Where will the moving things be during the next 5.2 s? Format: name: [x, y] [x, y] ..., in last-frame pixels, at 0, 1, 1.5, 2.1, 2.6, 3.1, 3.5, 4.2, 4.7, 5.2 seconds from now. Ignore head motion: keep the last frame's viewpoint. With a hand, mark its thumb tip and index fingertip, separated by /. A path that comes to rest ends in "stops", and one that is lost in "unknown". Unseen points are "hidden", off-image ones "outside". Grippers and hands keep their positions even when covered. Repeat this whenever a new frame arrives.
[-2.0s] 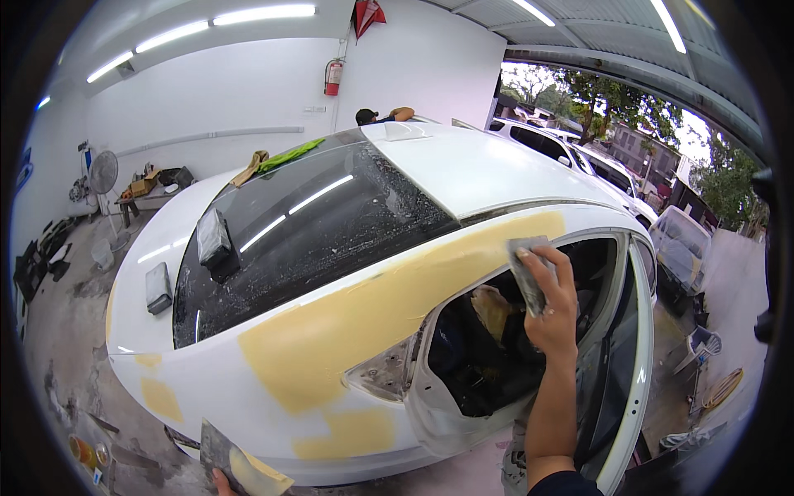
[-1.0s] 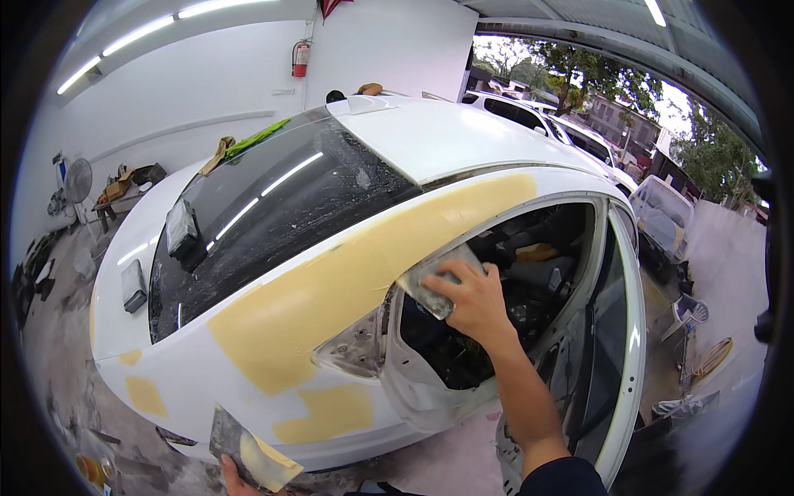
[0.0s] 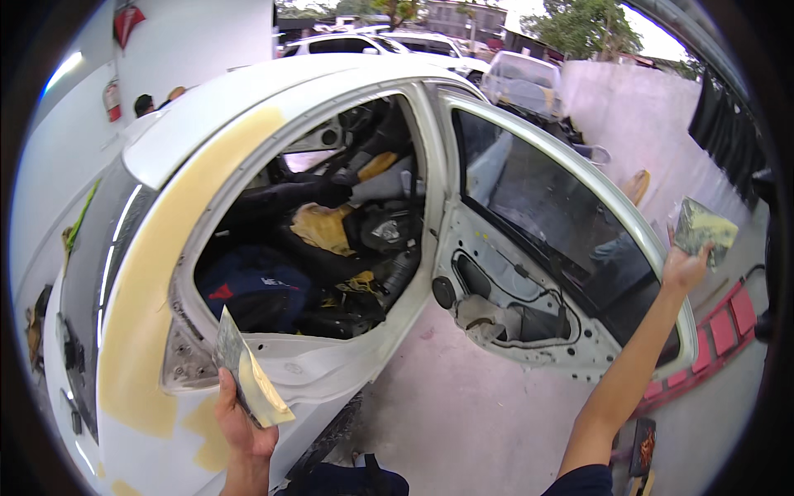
metal putty spreader: [703, 232] [712, 217] [676, 206] [319, 207] [134, 289] [184, 329] [179, 377] [119, 339] [204, 361] [180, 435]
metal plate with yellow filler: [251, 374] [184, 476] [146, 453] [97, 389] [139, 459] [132, 441] [167, 410] [149, 456] [144, 446] [165, 449]
white car door without trim panel: [546, 260] [546, 256] [533, 254] [482, 238] stops
left hand: [218, 373]/[240, 354] [159, 469]/[167, 449] [119, 467]/[115, 442] [88, 422]/[82, 397] [132, 483]/[127, 464] [122, 464]/[118, 444] [146, 425]/[142, 404] [136, 470]/[133, 448] [130, 462]/[129, 436] [150, 459]/[150, 437]
right hand: [711, 235]/[711, 222] [719, 226]/[714, 222] [688, 219]/[687, 203] [327, 222]/[314, 184] [154, 295]/[124, 295] [207, 348]/[172, 337] [202, 427]/[164, 386] [138, 352]/[110, 346] [231, 380]/[192, 370] [210, 451]/[171, 452]

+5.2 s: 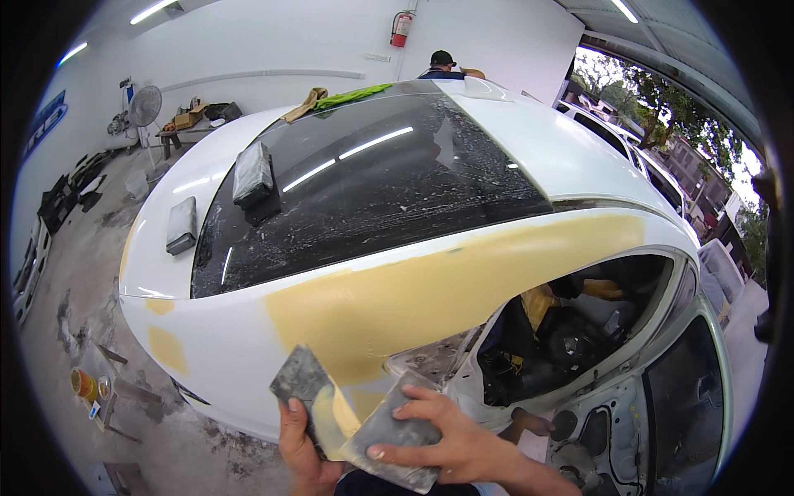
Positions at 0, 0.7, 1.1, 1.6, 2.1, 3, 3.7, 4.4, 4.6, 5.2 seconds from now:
metal putty spreader: [397, 434] [374, 313] [445, 398] [444, 401] [304, 315] [348, 365] [406, 457] [452, 298] [514, 318] [393, 297]
metal plate with yellow filler: [316, 403] [264, 397] [272, 392] [276, 417] [243, 418] [234, 407] [297, 418] [273, 396] [270, 395] [268, 404]
left hand: [285, 397]/[303, 374] [231, 395]/[255, 373] [241, 389]/[266, 365] [251, 408]/[270, 381] [213, 418]/[227, 395] [204, 411]/[220, 387] [265, 413]/[285, 390] [241, 406]/[235, 377] [236, 406]/[233, 380] [232, 409]/[240, 383]
right hand: [412, 464]/[380, 450] [380, 337]/[354, 308] [448, 426]/[426, 394] [452, 432]/[416, 408] [311, 334]/[282, 312] [360, 389]/[322, 364] [400, 482]/[377, 464] [470, 341]/[447, 286] [501, 350]/[510, 287] [402, 329]/[374, 294]

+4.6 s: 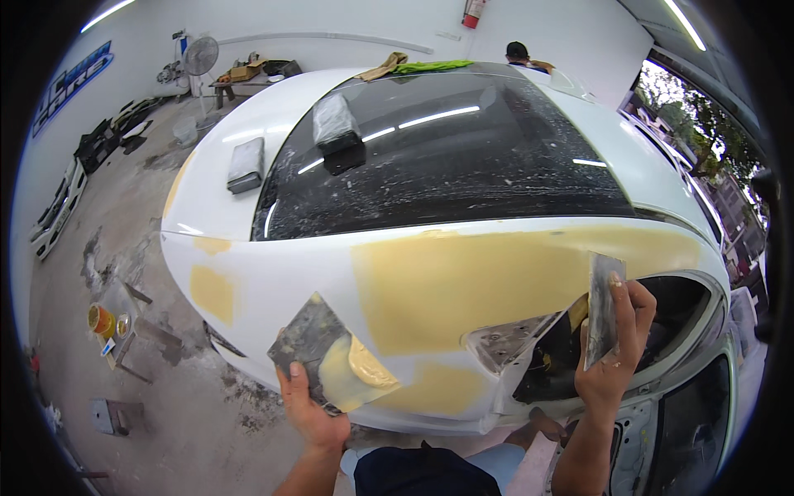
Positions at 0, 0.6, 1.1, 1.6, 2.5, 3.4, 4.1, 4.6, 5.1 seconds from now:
metal putty spreader: [604, 308] [491, 269] [577, 215] [554, 228] [503, 282] [575, 224] [614, 398] [611, 429] [635, 443]
metal plate with yellow filler: [330, 356] [323, 365] [298, 368] [243, 386] [241, 379] [286, 371] [561, 424] [578, 389] [400, 423]
left hand: [289, 365]/[288, 335] [282, 368]/[294, 339] [253, 373]/[269, 347] [203, 387]/[221, 367] [215, 380]/[235, 345] [250, 372]/[275, 340] [545, 396]/[553, 388] [557, 385]/[560, 354] [357, 423]/[369, 383]
right hand: [583, 338]/[610, 277] [492, 302]/[475, 262] [585, 247]/[581, 210] [561, 250]/[568, 226] [536, 313]/[488, 287] [596, 269]/[571, 227] [613, 419]/[621, 390] [603, 437]/[615, 413] [635, 493]/[648, 443]

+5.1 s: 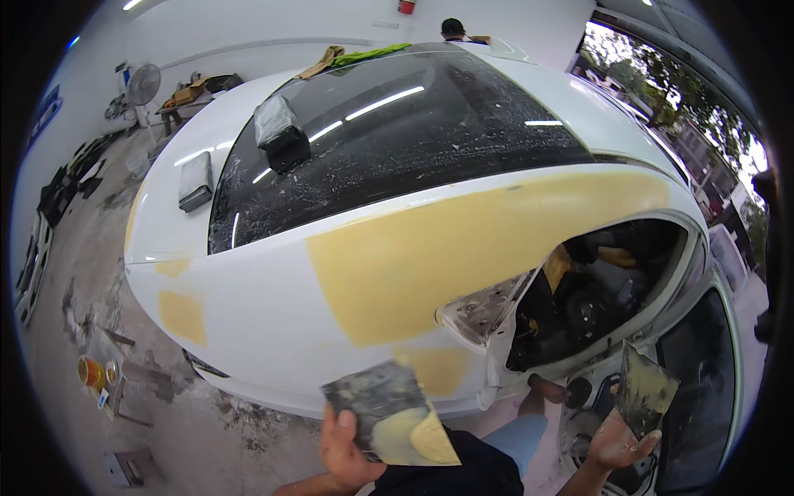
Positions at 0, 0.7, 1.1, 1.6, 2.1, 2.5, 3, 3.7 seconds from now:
metal putty spreader: [644, 389] [568, 446] [570, 452] [590, 456] [423, 453] [399, 305] [381, 269] [410, 245]
metal plate with yellow filler: [391, 414] [375, 441] [495, 446] [485, 479] [310, 423] [160, 316] [180, 362] [186, 356]
left hand: [346, 422]/[350, 378] [344, 431]/[353, 400] [483, 454]/[473, 417] [464, 490]/[453, 455] [274, 431]/[270, 385] [135, 331]/[139, 303] [154, 370]/[158, 356] [150, 359]/[159, 346]
right hand: [656, 439]/[657, 386] [577, 490]/[583, 433] [562, 462]/[568, 446] [559, 475]/[576, 482] [428, 480]/[403, 463] [413, 357]/[378, 293] [392, 309]/[356, 259] [412, 285]/[381, 235]

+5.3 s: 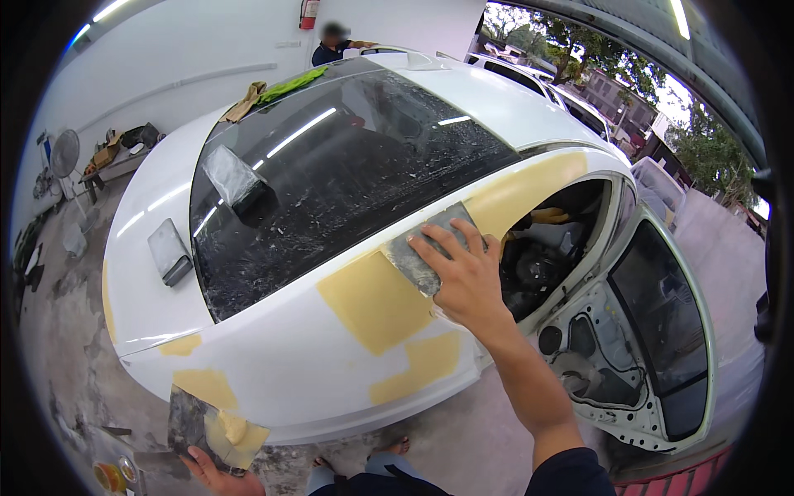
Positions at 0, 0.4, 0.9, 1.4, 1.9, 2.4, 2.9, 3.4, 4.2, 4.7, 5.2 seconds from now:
metal putty spreader: [433, 249] [456, 297] [440, 244] [452, 274] [411, 326] [367, 296] [424, 351] [396, 448] [419, 249] [432, 274] [486, 331]
metal plate with yellow filler: [215, 430] [217, 419] [231, 422] [245, 411] [269, 391] [258, 415] [279, 407] [341, 393] [272, 420] [279, 414] [313, 402]
left hand: [183, 448]/[180, 438] [185, 434]/[181, 424] [198, 439]/[192, 428] [213, 430]/[206, 412] [239, 395]/[244, 365] [227, 414]/[231, 392] [246, 406]/[249, 383] [318, 401]/[318, 377] [237, 424]/[237, 398] [246, 415]/[244, 391] [284, 404]/[280, 376]
right hand: [427, 277]/[416, 244] [442, 311]/[441, 281] [442, 272]/[431, 241] [450, 314]/[442, 280] [404, 356]/[378, 336] [375, 322]/[346, 303] [425, 368]/[406, 357] [403, 479]/[386, 467] [425, 276]/[402, 253] [433, 300]/[414, 280] [477, 354]/[471, 338]

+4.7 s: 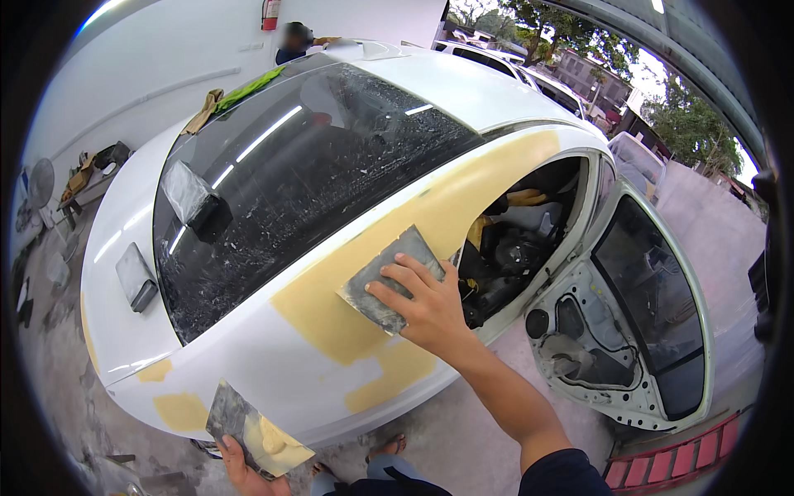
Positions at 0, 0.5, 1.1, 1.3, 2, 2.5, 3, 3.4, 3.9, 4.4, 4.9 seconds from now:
metal putty spreader: [393, 280] [459, 334] [388, 375] [302, 336] [358, 338] [435, 399] [401, 360] [378, 361] [445, 363] [503, 377] [521, 391]
metal plate with yellow filler: [256, 434] [285, 422] [240, 436] [237, 440] [243, 445] [303, 429] [296, 411] [253, 436] [242, 439] [438, 424] [385, 422]
left hand: [223, 438]/[220, 414] [254, 426]/[250, 397] [212, 438]/[218, 405] [204, 445]/[207, 417] [211, 446]/[214, 420] [273, 426]/[273, 401] [255, 414]/[264, 384] [224, 439]/[233, 416] [214, 441]/[224, 416] [415, 413]/[424, 397] [372, 413]/[382, 389]
right hand: [398, 307]/[374, 289] [452, 358]/[443, 343] [392, 403]/[362, 388] [324, 364]/[284, 346] [369, 359]/[341, 347] [426, 427]/[418, 406] [403, 380]/[392, 371] [384, 379]/[367, 372] [435, 380]/[449, 363] [505, 387]/[508, 367] [528, 397]/[533, 364]

